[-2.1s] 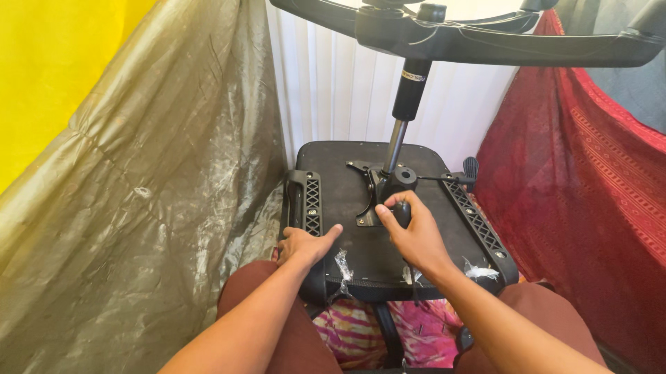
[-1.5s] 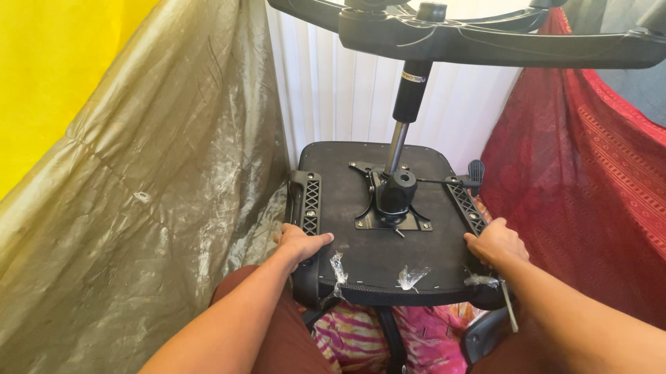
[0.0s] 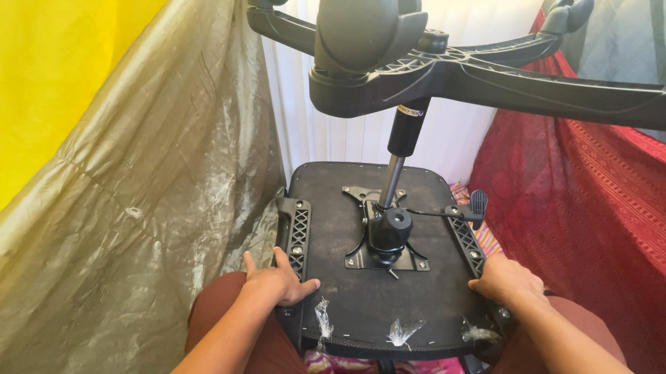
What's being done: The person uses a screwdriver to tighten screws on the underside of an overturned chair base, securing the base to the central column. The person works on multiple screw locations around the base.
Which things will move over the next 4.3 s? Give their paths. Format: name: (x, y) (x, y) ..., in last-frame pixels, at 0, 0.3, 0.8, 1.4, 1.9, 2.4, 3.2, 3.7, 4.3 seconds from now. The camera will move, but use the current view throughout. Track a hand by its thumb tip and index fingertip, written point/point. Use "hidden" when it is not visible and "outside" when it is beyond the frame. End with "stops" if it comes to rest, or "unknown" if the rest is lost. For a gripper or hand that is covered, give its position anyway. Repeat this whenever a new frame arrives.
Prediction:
black-handled screwdriver: hidden (424, 220) (351, 225) (309, 207) (305, 211) (305, 209) (291, 207) (298, 207) (283, 207)
black wheeled office chair: (386, 213) (384, 207) (369, 203) stops
left hand: (316, 280)/(272, 244) (314, 255)/(279, 245) (294, 249)/(291, 237) (285, 253)/(287, 241) (290, 259)/(297, 252) (288, 262)/(296, 255) (298, 239)/(305, 233) (302, 238)/(301, 231) (301, 238)/(297, 240)
right hand: (471, 281)/(496, 267) (410, 219)/(426, 214) (349, 193)/(351, 189) (297, 199)/(315, 183) (289, 202)/(320, 195) (290, 202)/(314, 192) (289, 208)/(280, 185) (289, 195)/(303, 181) (282, 193)/(275, 179)

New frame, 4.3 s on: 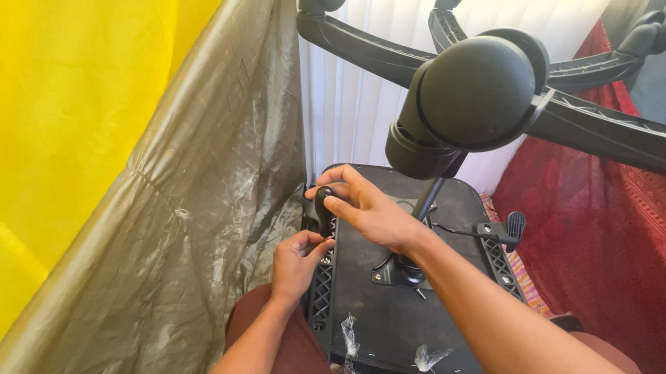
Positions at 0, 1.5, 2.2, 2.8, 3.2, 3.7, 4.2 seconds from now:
right hand: (326, 204)/(317, 187) (334, 194)/(328, 175) (331, 198)/(329, 178) (331, 190)/(331, 173) (319, 197)/(326, 182) (328, 186)/(324, 174) (324, 196)/(320, 182)

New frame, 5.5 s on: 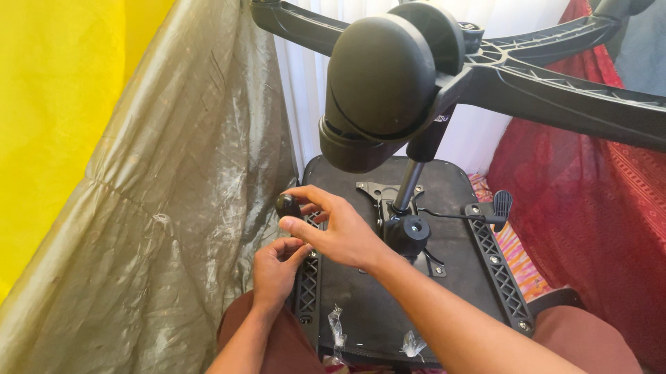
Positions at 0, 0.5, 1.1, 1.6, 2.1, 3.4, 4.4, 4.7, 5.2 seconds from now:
black-handled screwdriver: (295, 220) (304, 214) (302, 219) (308, 209) (308, 211) (305, 212) (302, 214) (309, 215) (302, 215)
right hand: (290, 220)/(288, 197) (299, 208)/(306, 188) (306, 206)/(309, 189) (461, 100)/(396, 96) (430, 92)/(393, 101) (296, 229)/(309, 202) (294, 212)/(298, 190) (298, 201)/(307, 185) (300, 197)/(298, 181)

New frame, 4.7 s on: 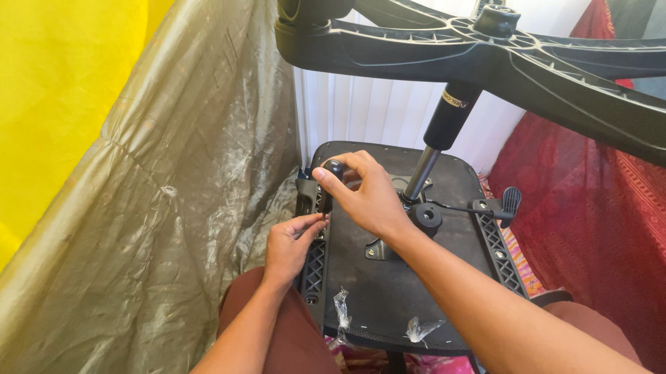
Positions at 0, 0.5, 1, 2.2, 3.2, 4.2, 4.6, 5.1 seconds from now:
left hand: (322, 225)/(323, 216) (322, 226)/(321, 217) (320, 223)/(323, 215) (292, 219)/(298, 209) (319, 235)/(318, 223) (305, 228)/(313, 220) stops
right hand: (318, 178)/(327, 163) (321, 173)/(318, 158) (327, 168)/(318, 152) (332, 160)/(324, 150) (310, 173)/(320, 173) (335, 163)/(335, 147) (322, 169)/(331, 144) (336, 167)/(321, 154)

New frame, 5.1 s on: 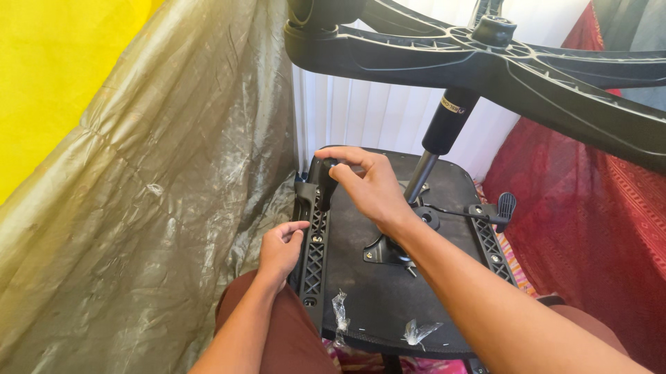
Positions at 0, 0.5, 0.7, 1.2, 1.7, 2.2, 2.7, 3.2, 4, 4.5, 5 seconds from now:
right hand: (333, 172)/(319, 158) (327, 165)/(329, 153) (330, 164)/(335, 148) (319, 168)/(314, 163) (324, 172)/(320, 155) (329, 165)/(331, 162) (335, 170)/(326, 159) (325, 172)/(324, 161) (322, 171)/(323, 157) (340, 160)/(324, 152) (326, 172)/(334, 164)

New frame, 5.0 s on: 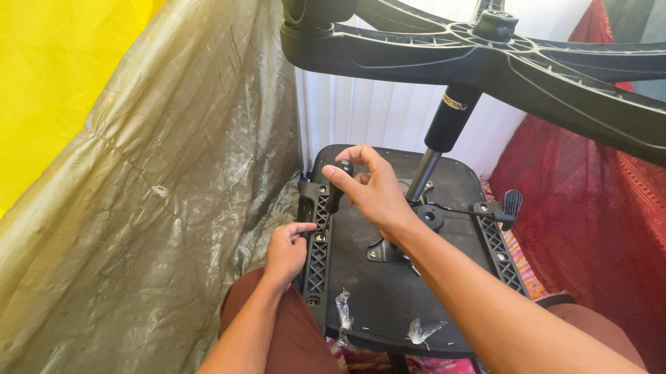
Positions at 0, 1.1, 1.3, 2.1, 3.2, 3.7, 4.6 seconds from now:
left hand: (302, 242)/(316, 226) (339, 259)/(298, 241) (337, 257)/(300, 243) (337, 248)/(304, 232) (326, 223)/(324, 215) stops
right hand: (329, 171)/(338, 164) (341, 168)/(339, 146) (341, 168)/(335, 149) (346, 167)/(354, 145) (324, 179)/(330, 160) (328, 175)/(333, 151) (334, 171)/(333, 153)

